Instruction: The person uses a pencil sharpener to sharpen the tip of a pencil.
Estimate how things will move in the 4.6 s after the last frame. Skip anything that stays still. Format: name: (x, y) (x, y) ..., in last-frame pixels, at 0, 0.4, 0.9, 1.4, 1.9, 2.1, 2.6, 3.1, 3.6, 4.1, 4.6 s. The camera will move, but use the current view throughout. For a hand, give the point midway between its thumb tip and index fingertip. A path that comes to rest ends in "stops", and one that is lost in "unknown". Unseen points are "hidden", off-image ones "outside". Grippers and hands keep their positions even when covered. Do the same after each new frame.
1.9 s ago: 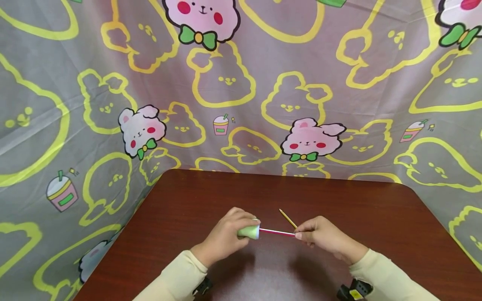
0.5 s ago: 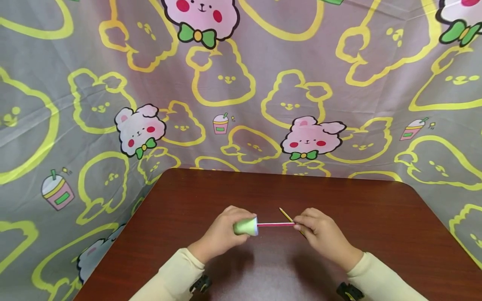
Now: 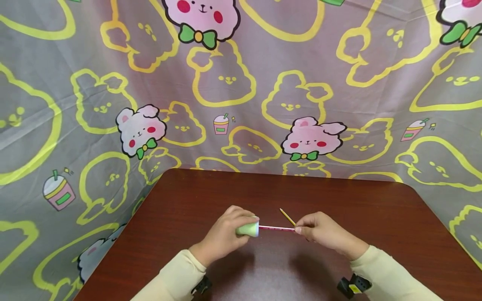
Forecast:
right hand: (294, 233) (292, 224) (294, 226) (294, 235) (292, 226) (292, 221) (293, 227) (293, 237) (290, 224) (295, 223) (296, 227)

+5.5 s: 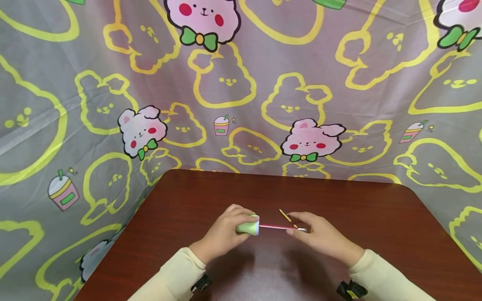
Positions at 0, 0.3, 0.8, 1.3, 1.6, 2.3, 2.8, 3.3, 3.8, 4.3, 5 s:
right hand: (288, 225) (292, 223) (292, 227) (289, 230) (291, 237) (288, 220) (291, 226) (293, 228) (290, 239) (288, 226) (292, 223)

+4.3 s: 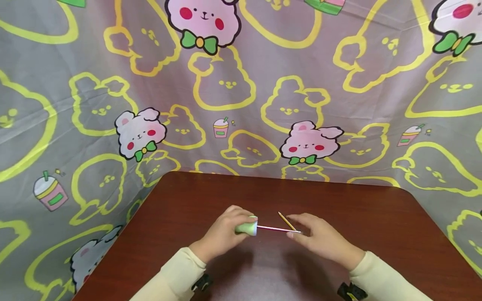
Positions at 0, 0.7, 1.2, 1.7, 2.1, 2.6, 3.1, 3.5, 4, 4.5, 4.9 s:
right hand: (287, 228) (291, 225) (293, 225) (289, 240) (286, 230) (289, 220) (292, 223) (293, 227) (292, 242) (290, 224) (292, 224)

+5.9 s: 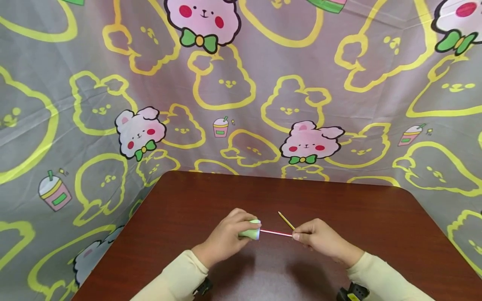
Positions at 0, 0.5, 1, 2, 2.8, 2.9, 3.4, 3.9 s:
right hand: (292, 240) (288, 224) (290, 221) (288, 231) (286, 227) (287, 224) (290, 222) (291, 228)

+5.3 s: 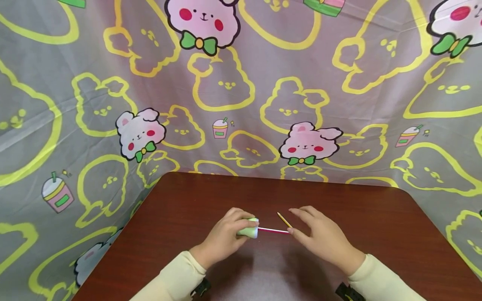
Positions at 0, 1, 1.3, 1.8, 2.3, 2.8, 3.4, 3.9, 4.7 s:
right hand: (289, 221) (292, 230) (289, 231) (289, 238) (287, 221) (289, 222) (289, 230) (290, 243) (287, 226)

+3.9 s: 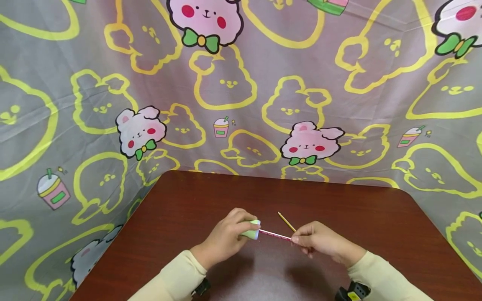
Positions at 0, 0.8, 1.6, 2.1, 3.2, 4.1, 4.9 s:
light green pencil sharpener: (249, 232) (246, 229) (245, 229) (248, 228) (244, 227) (245, 227) (241, 223)
red and white striped pencil: (278, 236) (277, 229) (276, 231) (278, 233) (276, 226) (276, 226) (280, 222)
left hand: (254, 233) (254, 229) (253, 230) (253, 231) (252, 229) (253, 228) (249, 224)
right hand: (291, 243) (288, 226) (288, 233) (290, 241) (289, 227) (290, 228) (297, 226)

